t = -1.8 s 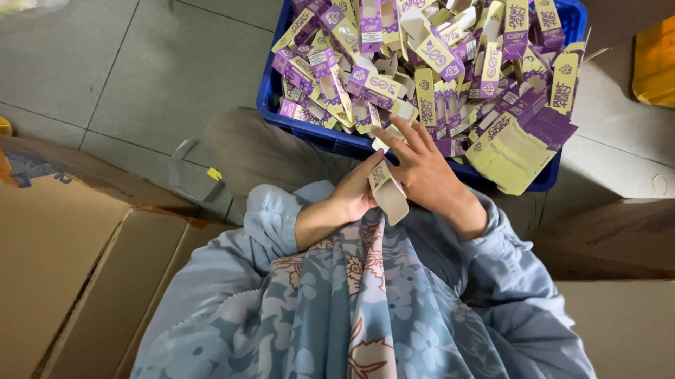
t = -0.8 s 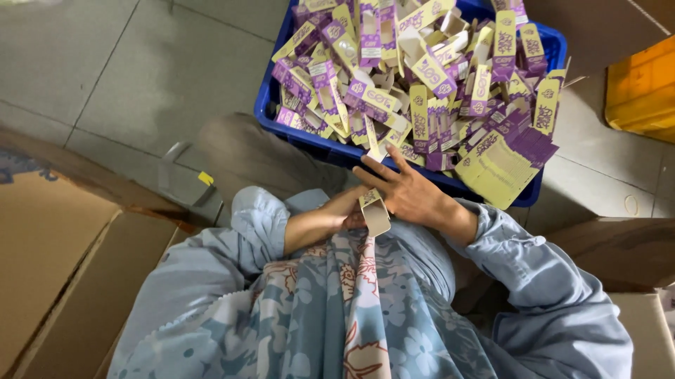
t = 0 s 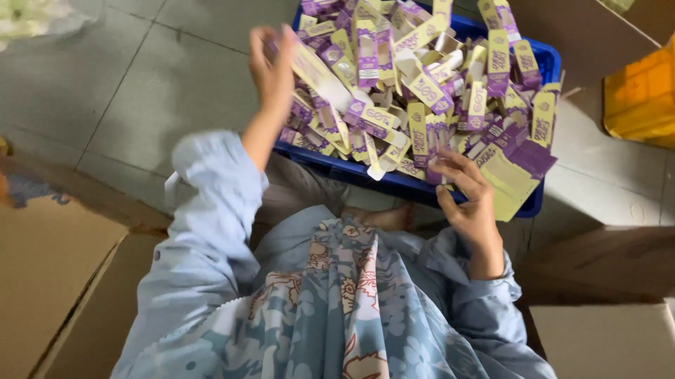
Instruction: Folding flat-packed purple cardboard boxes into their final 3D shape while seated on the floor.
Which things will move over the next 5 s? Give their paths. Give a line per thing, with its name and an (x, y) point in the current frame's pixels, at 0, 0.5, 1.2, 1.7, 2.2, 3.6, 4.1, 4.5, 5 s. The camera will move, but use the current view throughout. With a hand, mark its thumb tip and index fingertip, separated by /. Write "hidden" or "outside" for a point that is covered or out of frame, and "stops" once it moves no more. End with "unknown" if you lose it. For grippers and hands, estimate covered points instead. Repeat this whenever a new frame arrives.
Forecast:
purple and yellow carton: (309, 67) (284, 79) (287, 85) (292, 46) (276, 57) stops
purple and yellow carton: hidden hidden (506, 162) (514, 174) (411, 162) (382, 197) (389, 218) (387, 222) (387, 234)
stack of flat cartons: (513, 175) (516, 161) (494, 153) (488, 169) stops
left hand: (290, 39)/(285, 41) (273, 34)/(269, 52) (274, 71)/(278, 69) (284, 38)/(284, 50) (347, 138)/(346, 107) (391, 212)/(386, 172) (391, 239)/(403, 199) (389, 240)/(386, 210) (393, 247)/(401, 235)
right hand: (439, 192)/(429, 168) (478, 172)/(506, 167) (492, 170)/(507, 163) (505, 178)/(517, 174) (416, 180)/(415, 163) (392, 214)/(417, 183) (391, 237)/(414, 201) (390, 242)/(421, 195) (393, 256)/(391, 235)

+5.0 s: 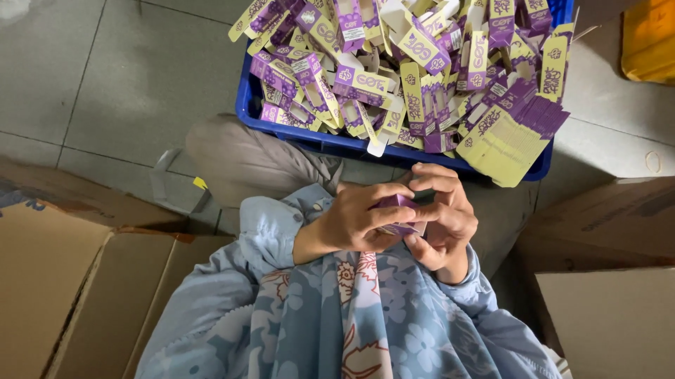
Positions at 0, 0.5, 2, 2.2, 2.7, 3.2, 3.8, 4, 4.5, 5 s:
purple and yellow carton: (399, 215) (397, 217) (391, 211) (387, 210) (379, 205) (375, 203) (365, 199) (365, 198) (369, 199) (387, 205)
left hand: (406, 228)/(414, 215) (401, 228)/(404, 224) (388, 219)/(396, 221) (388, 220)/(394, 221) (390, 218)/(396, 215) (385, 224)/(395, 221) (389, 231)/(390, 226) (389, 235)/(393, 229) (388, 236)/(394, 232) (386, 217)/(376, 204)
right hand: (406, 238)/(403, 216) (402, 240)/(423, 226) (401, 233)/(410, 225) (395, 229)/(407, 217) (392, 223)/(402, 194) (397, 225)/(399, 207) (394, 227)/(397, 220) (394, 227)/(400, 220) (404, 224)/(422, 216) (370, 223)/(381, 182)

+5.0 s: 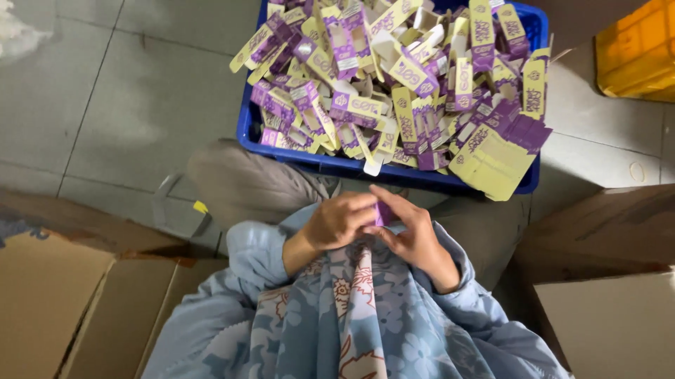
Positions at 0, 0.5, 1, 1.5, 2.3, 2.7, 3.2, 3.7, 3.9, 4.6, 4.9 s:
purple and yellow carton: (382, 214) (448, 28) (432, 24) stops
stack of flat cartons: (500, 154) (500, 154) (492, 139) (489, 125) (593, 156) (541, 163) (538, 164) (530, 169) stops
purple and yellow carton: hidden hidden hidden hidden hidden hidden (593, 157) (381, 171) (378, 172) (391, 167) (402, 186)
left hand: (381, 226)/(371, 213) (364, 216)/(351, 188) (366, 213)/(363, 201) (367, 215)/(364, 206) (362, 217)/(360, 207) (368, 212)/(365, 207) (366, 211)/(364, 205) (396, 207)/(398, 171) (397, 198)/(387, 174) (399, 180)/(392, 140) (404, 203)/(407, 163)
right hand: (366, 232)/(375, 192) (449, 54)/(494, 31) (452, 156)/(529, 147) (450, 151)/(508, 132) (563, 163)/(611, 171) (535, 172)/(553, 165) (583, 164)/(588, 166) (366, 219)/(370, 172) (357, 213)/(366, 204) (395, 192)/(425, 166) (393, 200)/(440, 163)

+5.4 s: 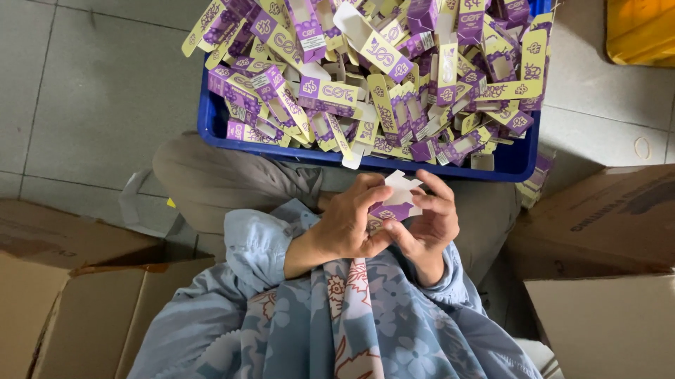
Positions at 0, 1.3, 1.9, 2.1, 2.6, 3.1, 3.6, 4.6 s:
purple and yellow carton: (391, 203) (388, 217) (387, 218) (388, 220) (379, 213) (375, 208) (365, 198) (367, 175)
left hand: (394, 224)/(392, 188) (401, 236)/(401, 229) (390, 225)/(389, 222) (389, 219)/(389, 220) (387, 223)/(390, 226) (395, 221)/(392, 239) (380, 225)/(380, 225) (351, 140)/(368, 150)
right hand: (383, 222)/(414, 201) (396, 245)/(400, 233) (396, 240)/(409, 226) (395, 238)/(402, 214) (398, 235)/(396, 222) (399, 233)/(415, 210) (384, 230)/(385, 215) (397, 181)/(393, 172)

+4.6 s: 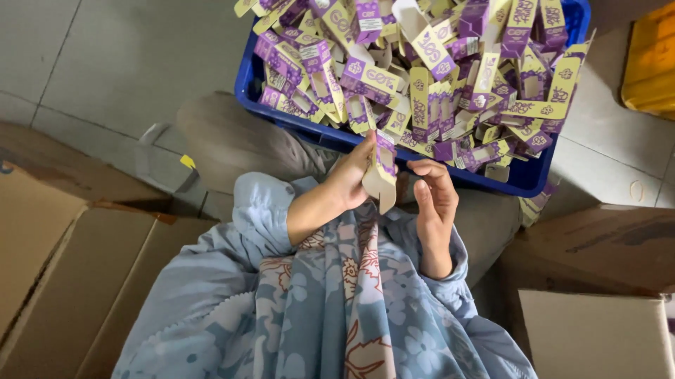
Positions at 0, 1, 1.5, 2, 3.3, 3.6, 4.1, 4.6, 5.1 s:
purple and yellow carton: (381, 171) (393, 189) (396, 191) (395, 189) (424, 167) (420, 167) (410, 176) (403, 177) (410, 170)
left hand: (371, 132)/(385, 145) (388, 153)/(391, 169) (393, 158)/(392, 171) (391, 159)/(386, 171) (391, 163)/(401, 161) (406, 187)/(401, 152) (403, 194)/(400, 186) (399, 198)/(398, 188) (400, 203)/(386, 168)
right hand: (418, 181)/(414, 171) (385, 169)/(388, 173) (396, 164)/(383, 161) (394, 164)/(379, 157) (393, 175)/(405, 158) (437, 168)/(410, 151) (432, 178)/(396, 155) (429, 187)/(386, 163) (413, 180)/(406, 175)

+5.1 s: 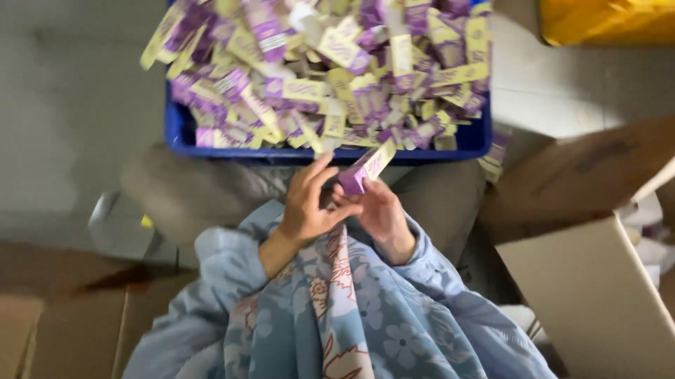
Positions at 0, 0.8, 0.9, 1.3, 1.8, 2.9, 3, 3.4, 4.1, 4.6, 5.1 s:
stack of flat cartons: (496, 154) (489, 136) (490, 136) (506, 132) outside (491, 16) stops
purple and yellow carton: hidden hidden hidden hidden hidden hidden outside (406, 55) (394, 66) (391, 70) (392, 97)
left hand: (360, 204)/(336, 174) (364, 191)/(357, 180) (364, 193)/(357, 182) (362, 191)/(358, 184) (349, 194)/(345, 185) (327, 167)/(324, 166) (337, 137)/(339, 128) (432, 90)/(421, 74) (398, 84)/(391, 102) (399, 88)/(388, 56) (401, 120)/(392, 65)
right hand: (370, 177)/(362, 174) (497, 134)/(508, 146) (485, 137)/(507, 145) (482, 149)/(514, 145) (529, 41)/(568, 19) unknown

